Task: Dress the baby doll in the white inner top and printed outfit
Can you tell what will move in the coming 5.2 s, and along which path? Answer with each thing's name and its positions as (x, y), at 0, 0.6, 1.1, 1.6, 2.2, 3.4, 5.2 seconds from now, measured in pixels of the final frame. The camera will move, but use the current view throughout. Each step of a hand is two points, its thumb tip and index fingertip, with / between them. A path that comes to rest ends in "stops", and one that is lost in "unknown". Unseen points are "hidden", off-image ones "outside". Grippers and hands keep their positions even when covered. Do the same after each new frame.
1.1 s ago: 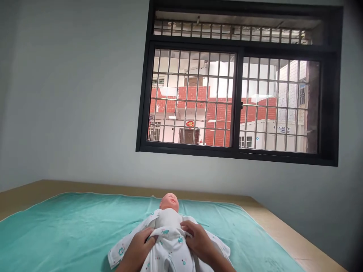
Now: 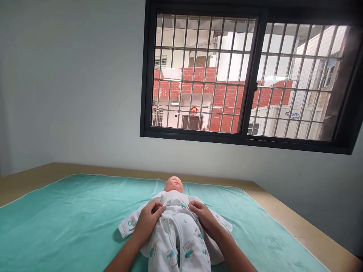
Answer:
printed baby pants: (178, 240) (175, 235) (176, 234) (174, 238) (174, 239) (176, 237) (177, 231)
left hand: (164, 206)/(164, 208) (165, 204)/(164, 208) (166, 215)/(164, 213) (172, 201)/(171, 210) (170, 211)/(162, 221) (164, 225)/(150, 223) (159, 240)/(158, 240)
right hand: (189, 207)/(190, 211) (184, 220)/(185, 213) (183, 203)/(186, 211) (189, 214)/(189, 211) (181, 226)/(183, 219) (183, 209)/(195, 214) (193, 241)/(191, 242)

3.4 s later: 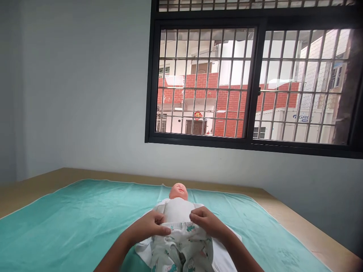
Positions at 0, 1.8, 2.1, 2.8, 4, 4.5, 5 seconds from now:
baby doll: (179, 213) (179, 213) (179, 213) (179, 213) (179, 213) (179, 213) (177, 202)
printed baby pants: (181, 247) (182, 240) (184, 244) (180, 240) (178, 232) (180, 234) (178, 231)
left hand: (170, 233)/(156, 231) (164, 250)/(163, 249) (161, 257)/(161, 253) (159, 225)/(155, 230) (169, 203)/(162, 212) (166, 209)/(167, 204) (166, 207)/(169, 196)
right hand: (188, 217)/(201, 223) (199, 252)/(197, 253) unknown

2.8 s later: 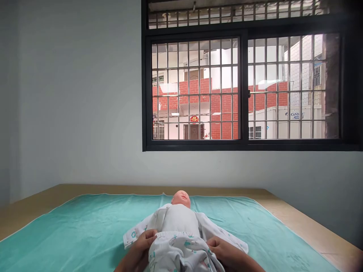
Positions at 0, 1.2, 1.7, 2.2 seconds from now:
baby doll: (181, 224) (181, 224) (181, 224) (175, 212)
printed baby pants: (183, 253) (181, 245) (183, 246) (181, 243)
left hand: (160, 238)/(156, 244) (169, 213)/(163, 223) (167, 219)/(168, 214) (167, 218)/(170, 205)

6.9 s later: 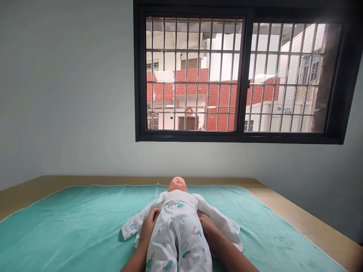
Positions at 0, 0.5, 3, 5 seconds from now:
printed long-sleeve baby top: (208, 211) (208, 211) (208, 211) (133, 229)

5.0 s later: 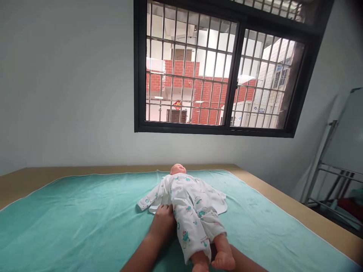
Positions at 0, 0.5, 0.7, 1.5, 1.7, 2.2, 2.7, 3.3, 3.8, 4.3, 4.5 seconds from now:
printed long-sleeve baby top: (163, 195) (165, 196) (165, 198) (167, 200) (167, 198) (186, 187) (187, 191) (184, 199) (185, 199) stops
left hand: (174, 217)/(177, 216) (171, 222)/(174, 224) (172, 222)/(174, 226) (158, 206)/(157, 203) (158, 207)/(154, 209) (160, 182)/(157, 194) (195, 211)/(198, 215) (184, 179)/(181, 177) (182, 174)/(184, 178) (184, 177)/(186, 178) (182, 175)/(184, 176)

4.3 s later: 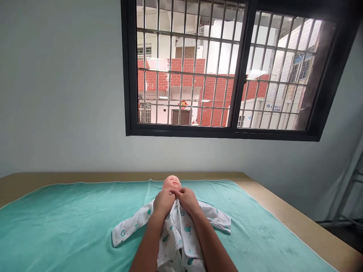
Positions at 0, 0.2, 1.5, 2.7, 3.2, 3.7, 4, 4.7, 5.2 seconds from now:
left hand: (174, 194)/(177, 196) (172, 192)/(175, 193) (174, 190)/(174, 190) (176, 192)/(172, 188) (175, 194)/(171, 186) (173, 192)/(171, 186) (173, 193)/(174, 188) (177, 194)/(178, 195) (175, 191)/(176, 193)
right hand: (175, 191)/(178, 198) (176, 193)/(178, 198) (176, 192)/(176, 193) (176, 196)/(175, 192) (176, 195)/(176, 193) (179, 194)/(176, 193) (180, 193)/(176, 195) (186, 191)/(182, 189) (180, 193)/(177, 191)

